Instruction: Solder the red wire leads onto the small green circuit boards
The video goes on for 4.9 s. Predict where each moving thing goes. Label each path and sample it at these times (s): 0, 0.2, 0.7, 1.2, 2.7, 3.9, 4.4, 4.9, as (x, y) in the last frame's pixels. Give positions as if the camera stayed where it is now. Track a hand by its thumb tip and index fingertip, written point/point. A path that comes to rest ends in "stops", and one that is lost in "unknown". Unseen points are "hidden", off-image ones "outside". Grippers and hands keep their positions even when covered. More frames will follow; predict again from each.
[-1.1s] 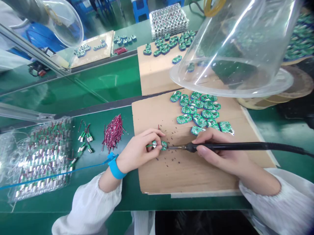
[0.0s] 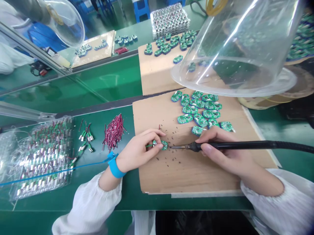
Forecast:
right hand: (200, 145)/(201, 146) (198, 146)/(200, 146) (197, 146)/(199, 145) (198, 146)/(199, 145) (198, 145)/(200, 144) (198, 145)/(199, 144) (198, 145)/(199, 144) (205, 142)/(206, 141)

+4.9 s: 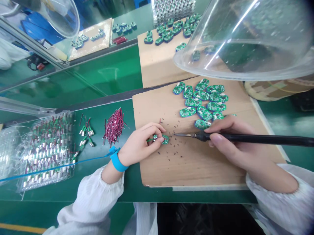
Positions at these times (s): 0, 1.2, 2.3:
black soldering iron: (232, 138) (243, 138) (237, 132)
small green circuit board: (165, 140) (167, 136) (173, 130)
green wired metal connector: (155, 138) hidden (162, 130)
left hand: (162, 139)/(161, 141) (164, 138)/(164, 139) (169, 131)/(168, 133)
right hand: (209, 135)/(210, 134) (222, 131)/(223, 135) (215, 127)/(216, 133)

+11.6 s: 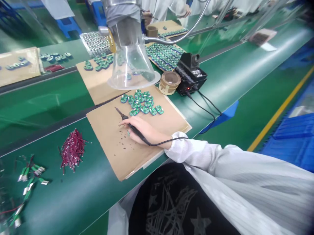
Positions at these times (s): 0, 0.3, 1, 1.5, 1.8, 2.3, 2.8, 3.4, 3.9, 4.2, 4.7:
black soldering iron: (133, 129) (133, 128) (133, 134) (131, 136) (132, 137) (141, 130) (149, 123) (152, 127) (152, 129) stops
red wire lead: hidden hidden hidden (72, 152) (59, 153) (118, 140) stops
right hand: (131, 130)/(121, 125) (131, 130)/(121, 124) (134, 138)/(118, 133) (128, 142)/(116, 136) (132, 142)/(116, 137) (134, 133)/(127, 130) (141, 128)/(141, 120) (143, 131)/(145, 128) (142, 134)/(144, 131) (141, 136)/(143, 133) (142, 137)/(143, 133)

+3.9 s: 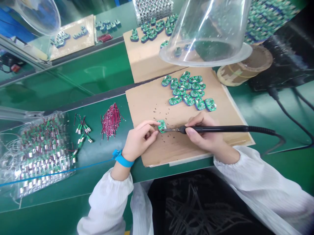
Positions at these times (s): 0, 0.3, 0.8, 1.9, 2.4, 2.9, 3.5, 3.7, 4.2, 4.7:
black soldering iron: (200, 129) (198, 131) (198, 131) (202, 129) (166, 127) (168, 131) (178, 126) (179, 127) (180, 128) (182, 127)
small green circuit board: (161, 127) (161, 127) (161, 127) (161, 127) (160, 130) (158, 133) (164, 130) stops
red wire lead: (155, 125) (154, 125) (154, 125) (154, 124) (149, 129) (149, 131) (154, 120) stops
left hand: (156, 133)/(154, 137) (156, 132)/(154, 136) (155, 132)/(153, 136) (155, 131)/(153, 136) (115, 123)/(113, 122) (86, 138)/(84, 142) (162, 132)/(161, 135) (164, 133)/(164, 135) (166, 132)/(165, 133) (167, 130)/(165, 133)
right hand: (184, 130)/(188, 128) (182, 133)/(185, 130) (182, 133)/(185, 130) (187, 128)/(190, 125) (165, 128)/(154, 124) (165, 135)/(156, 131) (166, 128)/(163, 124) (166, 130)/(164, 126) (168, 130)/(167, 130) (169, 130)/(168, 128)

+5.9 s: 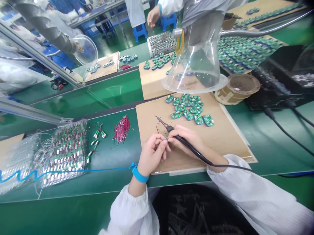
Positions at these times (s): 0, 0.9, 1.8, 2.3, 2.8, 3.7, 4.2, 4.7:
black soldering iron: (181, 140) (181, 138) (186, 139) (206, 128) (201, 132) (203, 129) (204, 130) (201, 132)
green wired metal connector: (162, 140) (160, 141) (156, 143) (156, 141) stops
right hand: (169, 140)/(169, 141) (170, 140)/(168, 140) (175, 138)/(174, 138) (195, 128)/(195, 129) (190, 133)/(191, 134) (194, 128)/(196, 133) (193, 129)/(195, 133) (190, 131)/(192, 134)

